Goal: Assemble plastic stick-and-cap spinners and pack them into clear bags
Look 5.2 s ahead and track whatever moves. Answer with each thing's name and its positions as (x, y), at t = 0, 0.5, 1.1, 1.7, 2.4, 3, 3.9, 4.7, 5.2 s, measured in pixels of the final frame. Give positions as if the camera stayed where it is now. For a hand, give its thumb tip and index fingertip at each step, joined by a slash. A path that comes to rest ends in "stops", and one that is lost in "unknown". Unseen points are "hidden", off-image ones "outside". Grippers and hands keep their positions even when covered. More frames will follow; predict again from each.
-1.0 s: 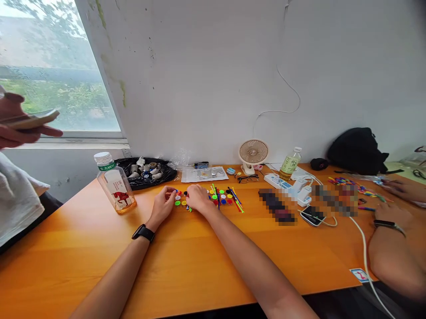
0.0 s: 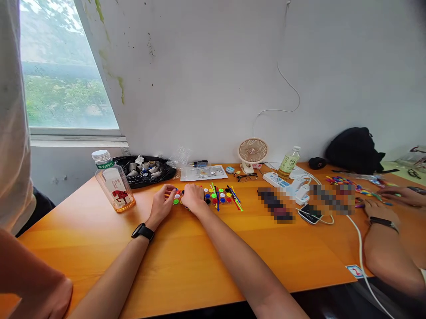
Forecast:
left hand: (177, 190)/(176, 191) (177, 189)/(176, 191) (214, 216)/(214, 217) (220, 230)/(220, 221) (217, 226)/(217, 227) (215, 227)/(216, 225) (214, 225)/(213, 224) (202, 208)/(205, 207) (183, 194)/(183, 191)

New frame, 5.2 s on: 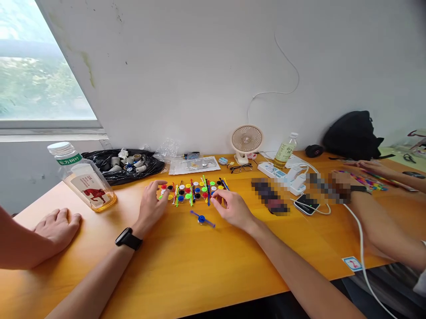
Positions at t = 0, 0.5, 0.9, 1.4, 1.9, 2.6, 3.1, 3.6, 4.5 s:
blue plastic cap: (202, 219) (202, 219) (202, 219) (201, 219) hidden hidden (247, 195) hidden hidden
blue plastic stick: (202, 219) (202, 219) (202, 219) (198, 218) hidden hidden (247, 194) hidden hidden
red plastic cap: (163, 187) hidden hidden hidden (200, 217) (203, 223) stops
left hand: (168, 190)/(169, 186) (167, 189)/(170, 187) (162, 190)/(165, 187) (168, 185)/(170, 187) (202, 220)/(204, 217) (177, 193)/(177, 187) (177, 194)/(177, 188) (176, 194)/(175, 190) (181, 182)/(179, 183)
right hand: (212, 200)/(213, 202) (209, 204)/(208, 206) (206, 207)/(205, 210) (202, 226)/(194, 218) (225, 190)/(225, 193) (243, 184)/(247, 190) (246, 184)/(252, 189) (238, 185)/(243, 189) (236, 184)/(241, 189)

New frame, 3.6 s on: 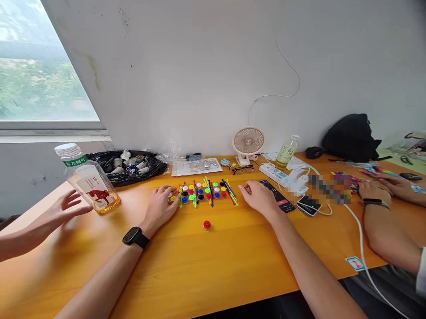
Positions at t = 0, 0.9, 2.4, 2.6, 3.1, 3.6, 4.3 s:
red plastic cap: (207, 224) (207, 224) (213, 217) (211, 217) (209, 215) stops
white plastic cap: hidden hidden (192, 214) (188, 210) (189, 211) (186, 208) (171, 194)
left hand: (179, 195)/(178, 191) (183, 183)/(182, 184) (198, 213)/(196, 212) (194, 209)/(192, 207) (189, 204)/(185, 198) (187, 209)/(189, 204) (166, 189)/(169, 184)
right hand: (241, 186)/(246, 190) (239, 185)/(243, 190) (214, 222)/(213, 221) (211, 223)/(210, 221) (211, 219)/(207, 216) stops

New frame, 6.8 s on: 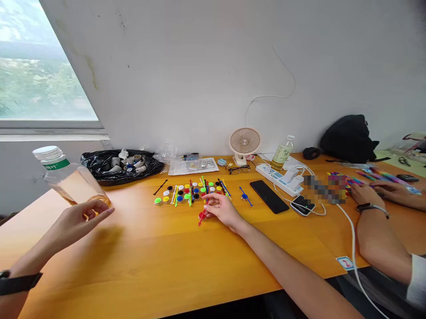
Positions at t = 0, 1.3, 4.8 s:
red plastic cap: (202, 214) (199, 219) (197, 224)
red plastic stick: (202, 214) (197, 218) (196, 226)
left hand: (115, 210)/(108, 215) (200, 223)/(201, 220) unknown
right hand: (202, 207)/(203, 200) (201, 217)/(204, 213) unknown

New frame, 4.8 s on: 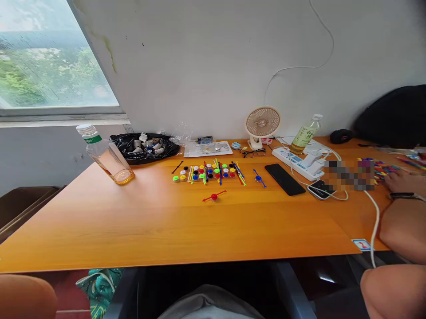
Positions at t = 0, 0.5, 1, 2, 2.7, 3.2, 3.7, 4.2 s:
blue plastic cap: (258, 178) (258, 178) (258, 178) (258, 178) (258, 178) (260, 179) (262, 180) (232, 193)
blue plastic stick: (259, 178) (259, 178) (259, 178) (259, 178) (259, 178) (260, 178) (261, 178) (227, 192)

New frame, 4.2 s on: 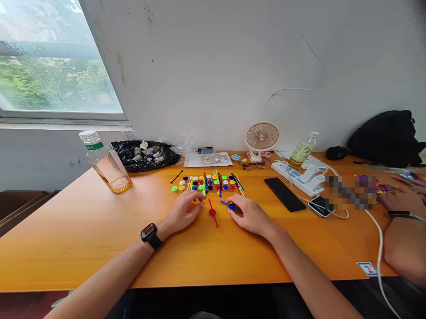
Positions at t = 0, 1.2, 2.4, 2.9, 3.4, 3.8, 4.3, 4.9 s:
blue plastic cap: (232, 206) hidden hidden hidden (266, 203) stops
blue plastic stick: (228, 205) hidden (266, 199) stops
red plastic cap: (212, 213) (257, 202) hidden hidden (261, 204) stops
red plastic stick: (214, 213) (257, 201) hidden hidden (264, 205) stops
black plastic stick: (176, 176) (176, 176) (184, 173) (202, 195) (208, 208) (210, 208) stops
black plastic cap: (185, 178) (185, 178) hidden hidden (213, 212) stops
left hand: (202, 203)/(206, 202) (169, 173)/(169, 173) (192, 179)/(190, 172) (210, 199)/(208, 195) (217, 214)/(219, 208) (219, 218)/(217, 206) (217, 218)/(216, 208) (215, 218)/(214, 213)
right hand: (231, 209)/(226, 205) (259, 208)/(255, 210) (224, 186)/(224, 183) (228, 186)/(226, 185) (214, 209)/(216, 213) (217, 208)/(220, 211) (215, 212)/(216, 210) (214, 215)/(217, 214)

